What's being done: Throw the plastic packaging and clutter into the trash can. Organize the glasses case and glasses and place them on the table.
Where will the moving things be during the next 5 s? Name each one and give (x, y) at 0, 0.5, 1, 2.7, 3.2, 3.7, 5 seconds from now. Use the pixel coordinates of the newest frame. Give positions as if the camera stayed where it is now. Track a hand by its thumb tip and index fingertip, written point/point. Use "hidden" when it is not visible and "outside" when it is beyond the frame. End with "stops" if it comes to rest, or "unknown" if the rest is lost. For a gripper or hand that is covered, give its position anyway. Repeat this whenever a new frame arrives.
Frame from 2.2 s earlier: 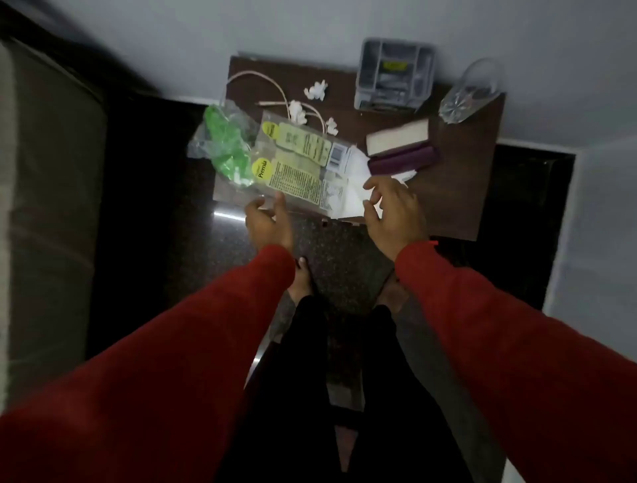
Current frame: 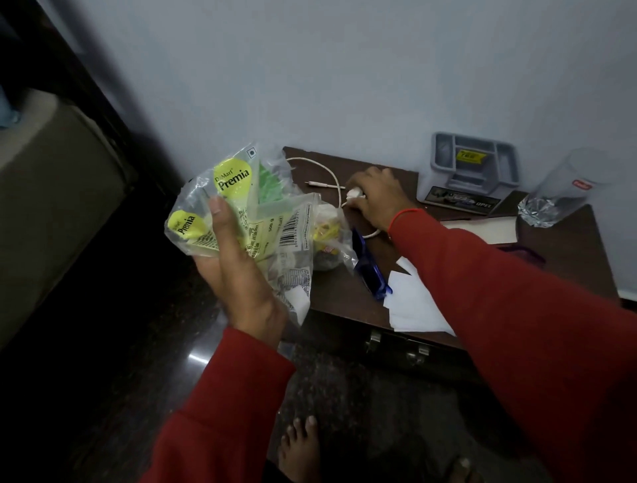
clear plastic packets with yellow labels: (249, 221) (242, 219) (209, 223) outside (610, 423) (629, 438) hidden
green and clear plastic bag: (323, 227) (323, 227) (323, 227) outside (632, 383) outside hidden
crumpled white paper scraps: (354, 193) (369, 179) hidden hidden hidden hidden hidden
left hand: (213, 205)/(210, 193) (215, 203)/(208, 194) (173, 201)/(181, 194) outside (624, 406)/(630, 418) outside/(607, 375) (454, 242)/(466, 230)
right hand: (347, 201)/(349, 187) (357, 177)/(376, 167) (321, 146)/(328, 150) outside outside/(636, 413) outside (575, 285)/(569, 279)

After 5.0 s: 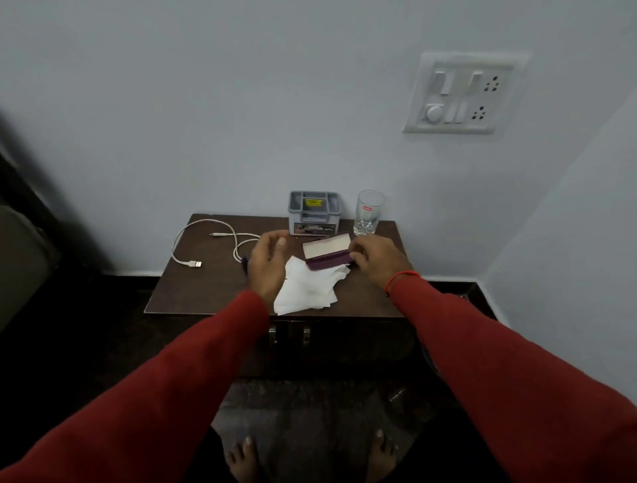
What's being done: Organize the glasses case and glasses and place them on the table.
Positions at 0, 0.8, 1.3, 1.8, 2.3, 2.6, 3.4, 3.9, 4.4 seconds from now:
purple glasses case: (327, 252) (312, 228) (224, 241) (207, 249) (214, 249) (245, 253) (255, 251) (258, 253) (259, 259)
blue glasses: (245, 265) (245, 265) (245, 265) (257, 279) (272, 222) (249, 242) (260, 243) (266, 241) hidden
left hand: (281, 241)/(289, 235) (243, 239)/(255, 241) (223, 224)/(231, 230) (197, 238)/(206, 238) (200, 234)/(213, 237) (229, 229)/(251, 238) (241, 231)/(266, 239) (252, 230)/(264, 237) (274, 245)/(256, 241)
right hand: (353, 255)/(351, 253) (321, 238)/(315, 234) (228, 239)/(213, 241) (257, 287)/(268, 282) (282, 235)/(283, 239) (265, 250)/(267, 251) (264, 264)/(274, 266) (273, 258)/(274, 252) (275, 256)/(272, 260)

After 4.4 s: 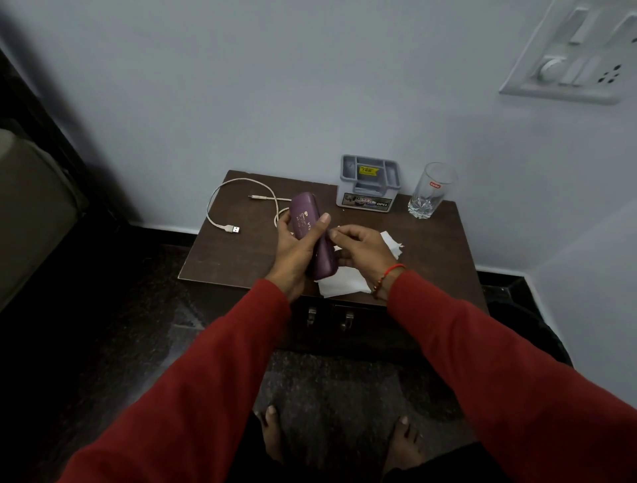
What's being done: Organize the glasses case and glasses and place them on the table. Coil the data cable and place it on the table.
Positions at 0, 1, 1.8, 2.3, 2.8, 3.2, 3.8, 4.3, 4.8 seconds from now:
purple glasses case: (313, 235) (346, 215) (361, 213) stops
white data cable: (251, 200) (251, 200) (251, 200) (251, 200) (222, 185) (242, 114) (203, 27) outside hidden
left hand: (330, 220)/(306, 211) (315, 210)/(328, 220) (292, 207)/(311, 219) (250, 212)/(265, 212) (232, 207)/(239, 202) (281, 204)/(251, 170) (234, 177)/(252, 193) (243, 88)/(268, 91) outside
right hand: (331, 233)/(327, 237) (372, 218)/(382, 211) (384, 213)/(392, 215) (306, 225)/(306, 218) (289, 219)/(292, 218) (321, 96)/(315, 95) (363, 87)/(358, 87) (317, 109)/(334, 93) (263, 96)/(262, 106)

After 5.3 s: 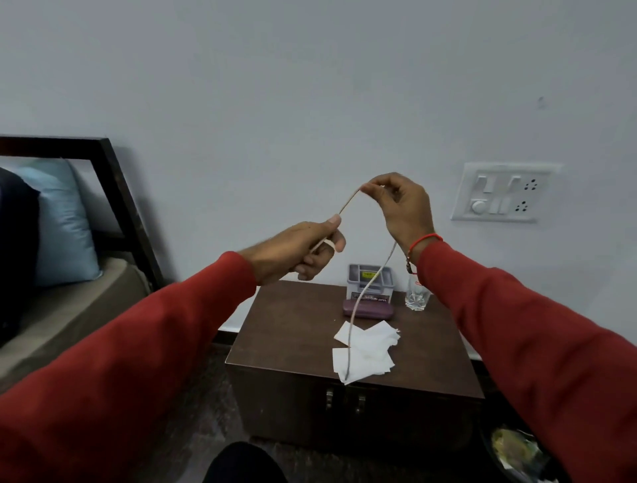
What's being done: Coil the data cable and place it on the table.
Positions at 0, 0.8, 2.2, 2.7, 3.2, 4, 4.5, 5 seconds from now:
white data cable: (358, 194) (291, 209) (336, 281) (327, 262) (333, 256) (342, 252) (344, 254) (342, 262)
left hand: (336, 214)/(336, 252) (316, 169)/(320, 174) (359, 236)/(340, 286) (317, 205)/(321, 237) (306, 218)/(324, 252) (317, 223)/(329, 237) (316, 236)/(330, 238) (317, 242)/(325, 243)
right hand: (362, 185)/(365, 190) (311, 253)/(308, 259) (355, 250)/(356, 248) (340, 271)/(334, 259) (348, 267)/(356, 263) (363, 256)/(366, 254) (358, 256)/(351, 249) (352, 256)/(345, 266)

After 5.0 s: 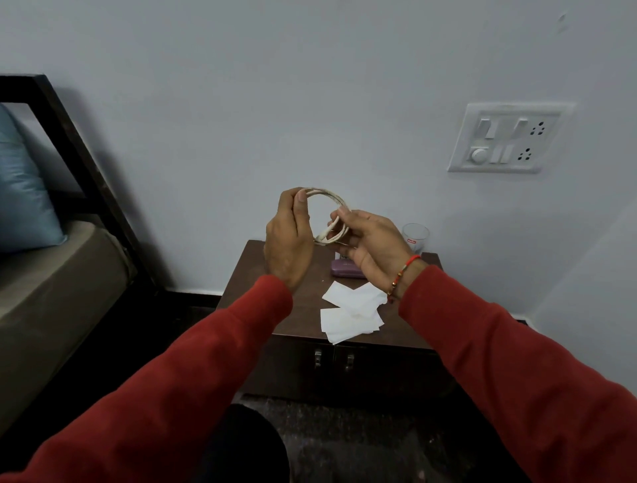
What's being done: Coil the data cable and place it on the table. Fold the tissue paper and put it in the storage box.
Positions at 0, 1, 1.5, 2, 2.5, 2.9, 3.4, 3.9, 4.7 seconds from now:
white data cable: (326, 216) (324, 252) (313, 267) (319, 256) (310, 249) stops
white tissue paper stack: (354, 297) (354, 297) (354, 297) (354, 297) (354, 297) (354, 297) (354, 297) (354, 297) (357, 282)
left hand: (297, 193)/(308, 194) (307, 248)/(309, 243) (290, 257)/(296, 254) (309, 259)/(305, 254) (305, 259)/(306, 251) (299, 249)/(299, 248) (290, 250)/(297, 247) (289, 255)/(291, 248) (334, 299)/(337, 298)
right hand: (338, 209)/(330, 220) (329, 244)/(331, 240) (318, 264)/(318, 265) (326, 256)/(331, 251) (316, 259)/(315, 252) (315, 262)/(317, 251) (324, 259)/(314, 247) (368, 273)/(359, 268) (371, 288)/(365, 280)

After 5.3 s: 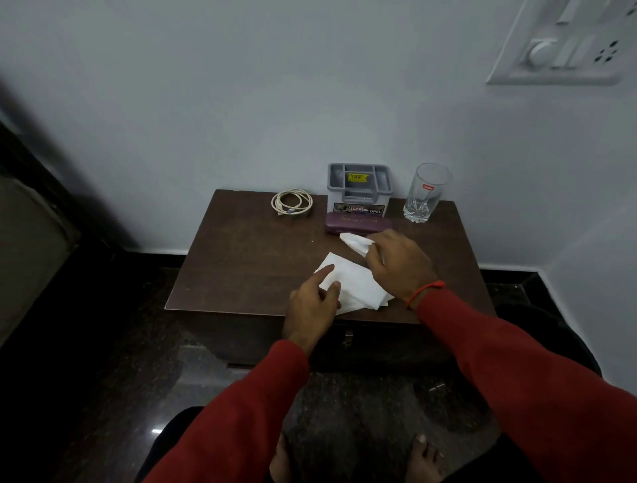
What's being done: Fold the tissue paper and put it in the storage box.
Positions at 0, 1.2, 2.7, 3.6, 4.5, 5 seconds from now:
white tissue paper stack: (358, 243) (351, 263) (369, 238) (401, 179) stops
white tissue paper stack: (350, 284) (338, 275) (323, 254) (329, 262) (345, 263) (347, 261)
left hand: (336, 280)/(333, 263) (338, 247)/(346, 247) (314, 240)/(323, 236) (312, 237)/(317, 238) (332, 235)/(336, 240) (335, 232)/(338, 237)
right hand: (372, 246)/(367, 245) (353, 238)/(339, 247) (364, 221)/(360, 218) (390, 165)/(398, 141) (377, 180)/(386, 169) (393, 169)/(391, 158)

